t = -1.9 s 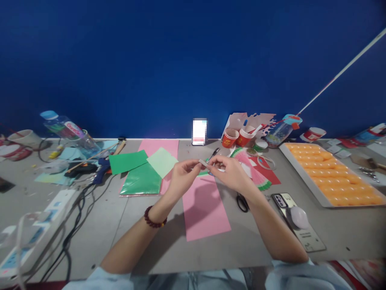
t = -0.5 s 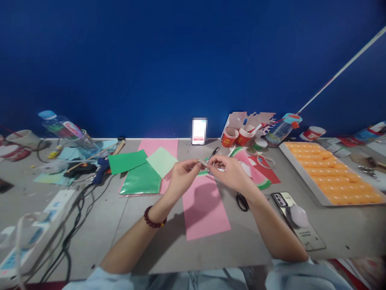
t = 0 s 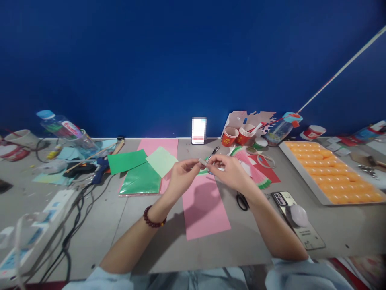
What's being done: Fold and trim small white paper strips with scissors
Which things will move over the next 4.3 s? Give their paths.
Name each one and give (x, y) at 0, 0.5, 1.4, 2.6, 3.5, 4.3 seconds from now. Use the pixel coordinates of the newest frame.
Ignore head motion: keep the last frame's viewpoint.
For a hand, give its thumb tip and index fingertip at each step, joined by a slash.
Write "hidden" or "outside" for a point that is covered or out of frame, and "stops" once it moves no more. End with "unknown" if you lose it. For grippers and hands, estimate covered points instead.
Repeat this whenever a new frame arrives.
roll of white double-sided tape: (219, 168) (219, 168) (219, 168) (215, 169) (209, 170) (208, 169)
left hand: (202, 164)/(206, 164) (202, 163)/(205, 165) (201, 163)/(205, 165) (200, 159)/(203, 163) (196, 155)/(199, 158) (194, 155)/(198, 157)

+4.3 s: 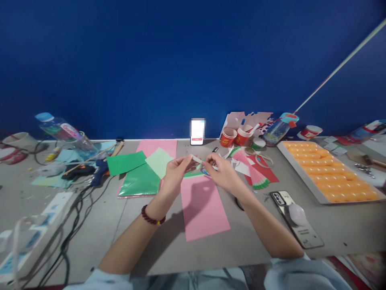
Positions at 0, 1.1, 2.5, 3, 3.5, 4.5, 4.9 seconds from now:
roll of white double-sided tape: (206, 170) (204, 168) (203, 166) (200, 166) stops
narrow whitish paper strip: (197, 160) (194, 157) (194, 156) stops
left hand: (193, 155)/(197, 157) (193, 155)/(193, 158) (199, 159)/(199, 161) (196, 157)/(198, 159) (195, 157)/(198, 160) (193, 156)/(196, 158) (199, 160)/(200, 157)
right hand: (205, 163)/(206, 166) (203, 162)/(204, 164) (204, 160)/(205, 164) (203, 161)/(203, 164) (202, 161)/(204, 161) stops

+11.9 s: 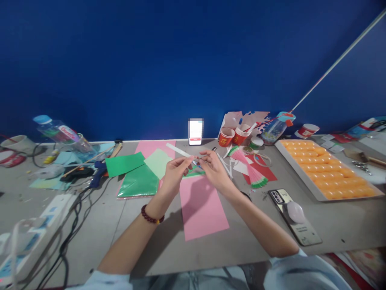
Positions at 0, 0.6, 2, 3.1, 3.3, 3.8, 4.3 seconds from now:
roll of white double-sided tape: (196, 165) (195, 166) (197, 167) (194, 168) (192, 172) (197, 178) (198, 181)
narrow whitish paper strip: (180, 151) (181, 152) (178, 151) (180, 150) (183, 149) (194, 158) (196, 159)
left hand: (193, 157)/(193, 168) (193, 156)/(193, 167) (197, 159)/(197, 164) (192, 156)/(192, 165) (192, 157)/(192, 160) (197, 164)/(197, 168) (198, 164)/(198, 169)
right hand: (200, 160)/(200, 154) (201, 160)/(201, 153) (200, 160)/(201, 153) (198, 164)/(199, 155) (194, 168)/(195, 160) (198, 179)/(201, 167) (242, 201)/(244, 201)

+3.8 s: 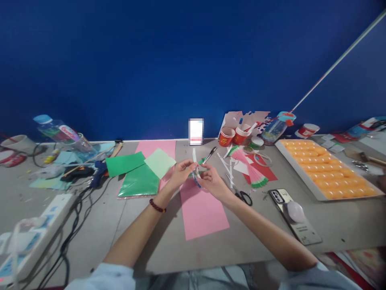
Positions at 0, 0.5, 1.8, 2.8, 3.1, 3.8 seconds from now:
black-handled scissors: (241, 195) (240, 197) (223, 187) (225, 189) stops
roll of white double-sided tape: (197, 178) (198, 180) (199, 192) stops
narrow whitish paper strip: (195, 158) (196, 159) (201, 165) (204, 167) stops
left hand: (198, 164)/(198, 168) (198, 164)/(198, 169) (202, 169)/(202, 174) (206, 172)/(205, 179) stops
right hand: (198, 179)/(202, 166) (242, 200)/(245, 200) (231, 192)/(225, 189) (233, 192)/(228, 191) stops

